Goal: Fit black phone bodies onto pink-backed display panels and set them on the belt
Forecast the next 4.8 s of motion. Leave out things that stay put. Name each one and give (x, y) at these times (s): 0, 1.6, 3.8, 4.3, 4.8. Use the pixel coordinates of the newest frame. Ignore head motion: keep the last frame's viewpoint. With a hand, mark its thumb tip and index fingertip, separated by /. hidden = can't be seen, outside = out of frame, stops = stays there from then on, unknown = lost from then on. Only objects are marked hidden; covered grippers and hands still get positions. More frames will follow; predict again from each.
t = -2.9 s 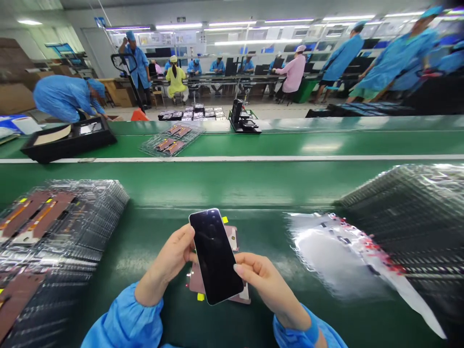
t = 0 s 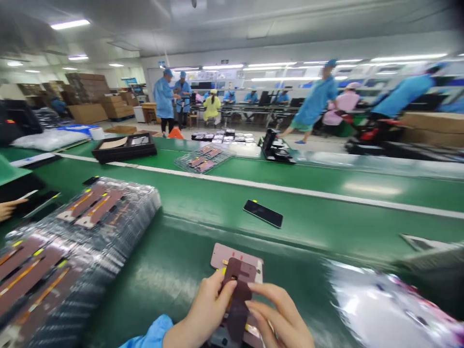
pink-backed display panel: (238, 295) (234, 283) (218, 295) stops
pink-backed display panel: hidden hidden outside (228, 303) (235, 292)
left hand: (239, 283)/(241, 285) (237, 258)/(232, 259) (25, 271)/(19, 276) (216, 324)/(221, 309) (230, 289)/(236, 283)

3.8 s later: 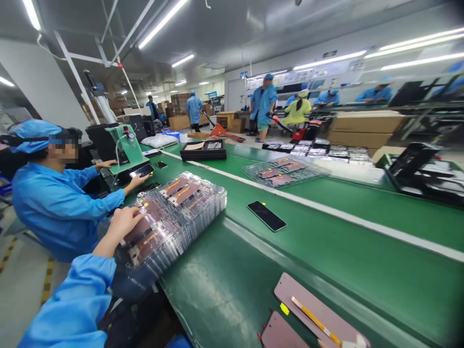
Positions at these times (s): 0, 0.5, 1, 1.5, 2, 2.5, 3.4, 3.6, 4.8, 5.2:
pink-backed display panel: (130, 220) (296, 336) (311, 332) outside (309, 343) (285, 303) outside outside outside outside
left hand: (146, 214)/(143, 216) (277, 346)/(283, 336) (304, 323)/(310, 323) outside (310, 317)/(319, 345) (297, 267)/(289, 267) (371, 291)/(366, 299) (426, 302)/(421, 327) (295, 325)/(305, 276) outside/(328, 296)

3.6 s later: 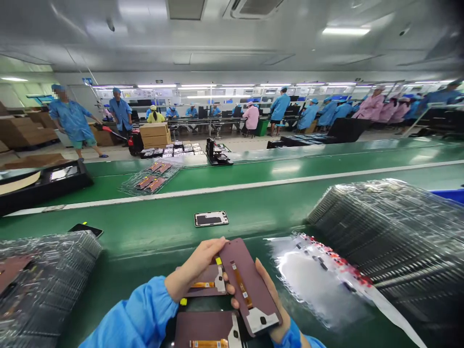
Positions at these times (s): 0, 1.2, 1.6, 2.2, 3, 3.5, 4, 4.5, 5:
pink-backed display panel: (249, 286) (231, 303) (216, 323) (211, 337) (211, 341) outside outside outside (210, 331)
black and silver phone body: (211, 219) (202, 339) (196, 347) (197, 346) (198, 347) outside outside outside (207, 333)
left hand: (226, 238)/(231, 250) outside/(182, 280) outside/(192, 288) outside/(200, 289) outside/(200, 291) outside/(200, 296) outside/(200, 300) outside/(198, 302) outside/(198, 289)
right hand: (255, 260)/(226, 281) outside/(230, 288) outside/(215, 311) outside/(205, 324) outside/(204, 329) outside/(204, 337) outside/(204, 342) outside/(204, 342) outside/(201, 317)

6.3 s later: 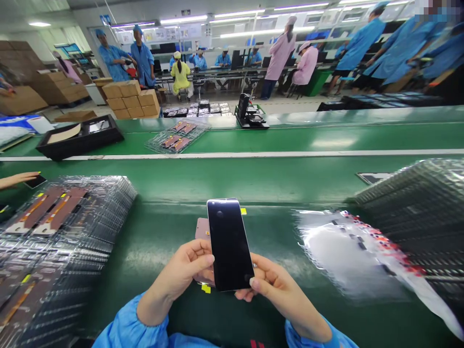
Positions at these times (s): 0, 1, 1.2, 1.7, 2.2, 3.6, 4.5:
pink-backed display panel: (230, 245) (236, 233) (235, 235) (237, 229) (237, 230) (233, 289) (238, 290)
black and silver phone body: (230, 245) (236, 233) (235, 235) (237, 229) (237, 230) (233, 289) (238, 290)
left hand: (217, 258)/(214, 259) (226, 270)/(218, 279) (224, 269)/(217, 280) (221, 260)/(219, 272) (215, 250)/(227, 267) (228, 273)/(225, 236) (218, 250)/(226, 259)
right hand: (249, 278)/(232, 254) (254, 270)/(236, 248) (256, 269)/(235, 250) (248, 262)/(236, 250) (252, 259)/(238, 248) (256, 253)/(258, 268) (258, 248)/(244, 264)

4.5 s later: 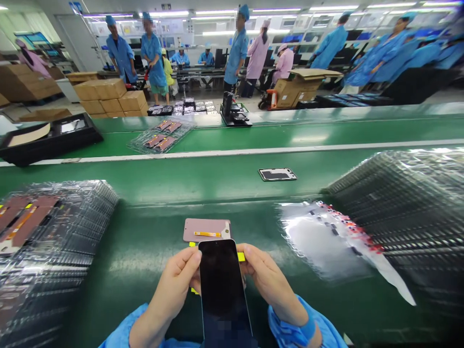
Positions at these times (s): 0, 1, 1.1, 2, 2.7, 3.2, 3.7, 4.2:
pink-backed display panel: (221, 281) (221, 281) (205, 274) (263, 227) (276, 242) (223, 261) (215, 275) (207, 282)
pink-backed display panel: (223, 293) (168, 183) (164, 184) (137, 182) stops
black and silver phone body: (223, 293) (168, 183) (164, 184) (137, 182) stops
black and silver phone body: (277, 175) (277, 175) (277, 175) (243, 171) hidden (205, 288) (211, 279) (207, 282)
left hand: (205, 253)/(213, 260) (163, 171)/(161, 170) (158, 173)/(153, 171) (234, 177)/(231, 169) (185, 209)/(182, 192) (184, 295)/(195, 235) (201, 298)/(203, 237) (205, 307)/(205, 240)
right hand: (244, 247)/(232, 263) (210, 287)/(208, 265) (210, 292)/(206, 269) (275, 223)/(250, 224) (282, 237)/(266, 218) (234, 289)/(225, 250) (223, 299)/(215, 258) (221, 307)/(214, 265)

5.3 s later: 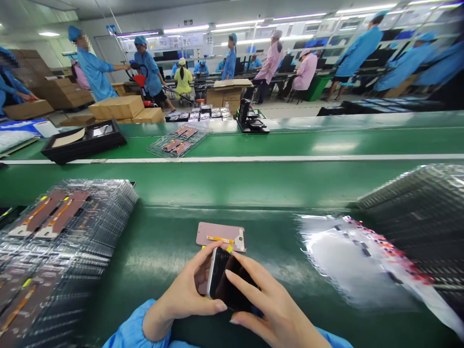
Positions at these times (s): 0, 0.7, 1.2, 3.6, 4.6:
pink-backed display panel: (232, 280) (242, 272) (225, 251) (207, 204) (207, 204)
black and silver phone body: (229, 281) (242, 272) (225, 251) (207, 204) (207, 204)
left hand: (223, 312)/(222, 245) (213, 273)/(219, 239) (194, 229)/(218, 226) (229, 288)/(231, 272) (226, 274)/(231, 262)
right hand: (234, 315)/(227, 273) (233, 309)/(233, 260) (248, 268)/(231, 271) unknown

